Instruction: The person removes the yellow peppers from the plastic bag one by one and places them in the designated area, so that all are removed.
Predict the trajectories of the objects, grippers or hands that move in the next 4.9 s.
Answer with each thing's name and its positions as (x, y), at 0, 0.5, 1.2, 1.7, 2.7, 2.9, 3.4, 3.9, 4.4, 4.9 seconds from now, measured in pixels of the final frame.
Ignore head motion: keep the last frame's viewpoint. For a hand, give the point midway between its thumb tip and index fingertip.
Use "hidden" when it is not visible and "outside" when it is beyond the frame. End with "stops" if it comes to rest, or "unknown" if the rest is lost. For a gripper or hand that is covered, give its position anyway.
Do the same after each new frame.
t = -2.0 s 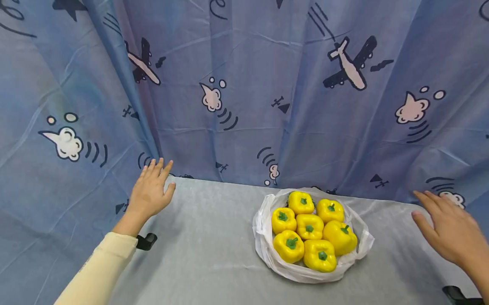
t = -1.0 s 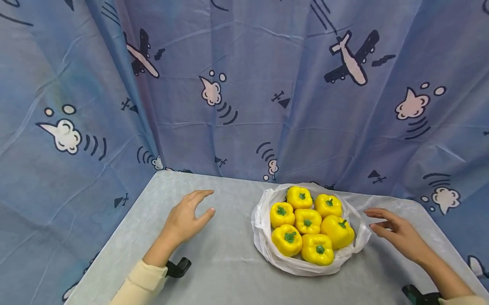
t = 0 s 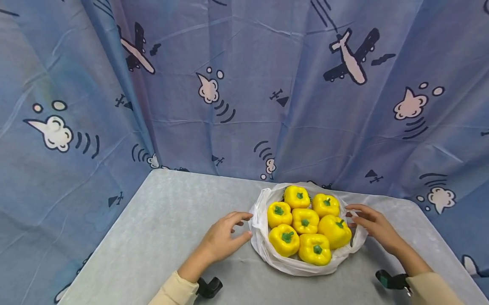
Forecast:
yellow bell pepper: (284, 240) (284, 240) (284, 240) (284, 240) (284, 240) (284, 240) (284, 239) (284, 239) (284, 235) (277, 228)
left hand: (260, 223) (268, 225) (271, 228) (284, 232) (291, 237) (291, 238) (292, 239) (293, 238) (290, 234) (283, 229)

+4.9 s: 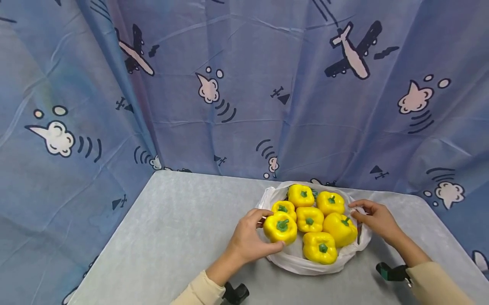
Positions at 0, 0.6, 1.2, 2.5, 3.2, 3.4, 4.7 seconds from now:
yellow bell pepper: (280, 228) (263, 216) (243, 202) (225, 192) (228, 194) stops
left hand: (286, 228) (269, 216) (249, 202) (232, 191) (235, 193) stops

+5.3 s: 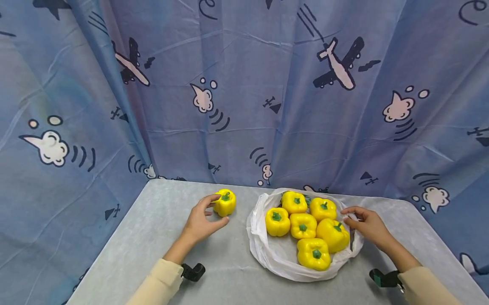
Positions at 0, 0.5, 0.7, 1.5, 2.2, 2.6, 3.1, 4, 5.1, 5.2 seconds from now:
left hand: (233, 206) (257, 210) (264, 210) (283, 214) (284, 215) (284, 216) (284, 217) (286, 220) (285, 211) (285, 210)

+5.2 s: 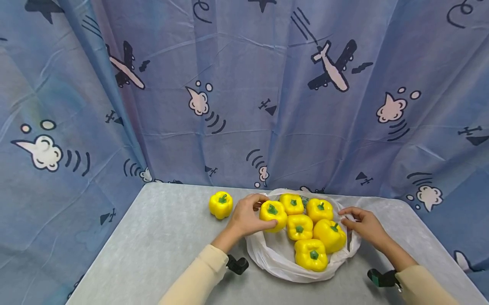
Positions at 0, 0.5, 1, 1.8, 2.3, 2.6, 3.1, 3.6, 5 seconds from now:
yellow bell pepper: (274, 215) (268, 212) (255, 207) (225, 196) (204, 192) (198, 194) (196, 201) (197, 203) (195, 206)
left hand: (282, 211) (276, 207) (263, 203) (232, 192) (212, 189) (205, 190) (203, 195) (204, 198) (203, 200)

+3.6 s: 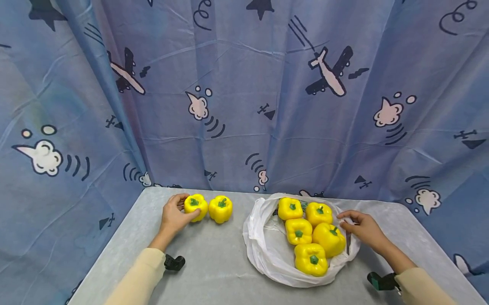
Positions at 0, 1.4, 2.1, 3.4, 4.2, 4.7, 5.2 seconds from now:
left hand: (203, 202) (202, 204) (199, 205) (251, 218) (298, 239) (309, 249) (316, 257)

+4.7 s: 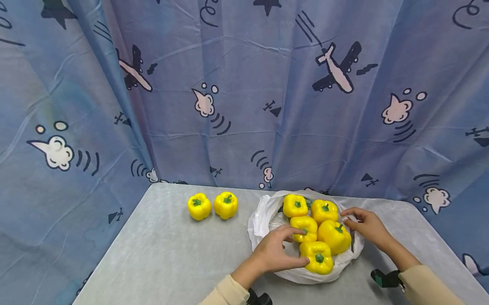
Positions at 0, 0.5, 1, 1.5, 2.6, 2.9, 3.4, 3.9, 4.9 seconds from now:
yellow bell pepper: (316, 258) (317, 258) (318, 260) (318, 258) (307, 254) (302, 250) (286, 238) (267, 228) (235, 218)
left hand: (315, 246) (321, 254) (325, 255) (323, 253) (310, 248) (305, 244) (288, 232) (270, 224) (238, 215)

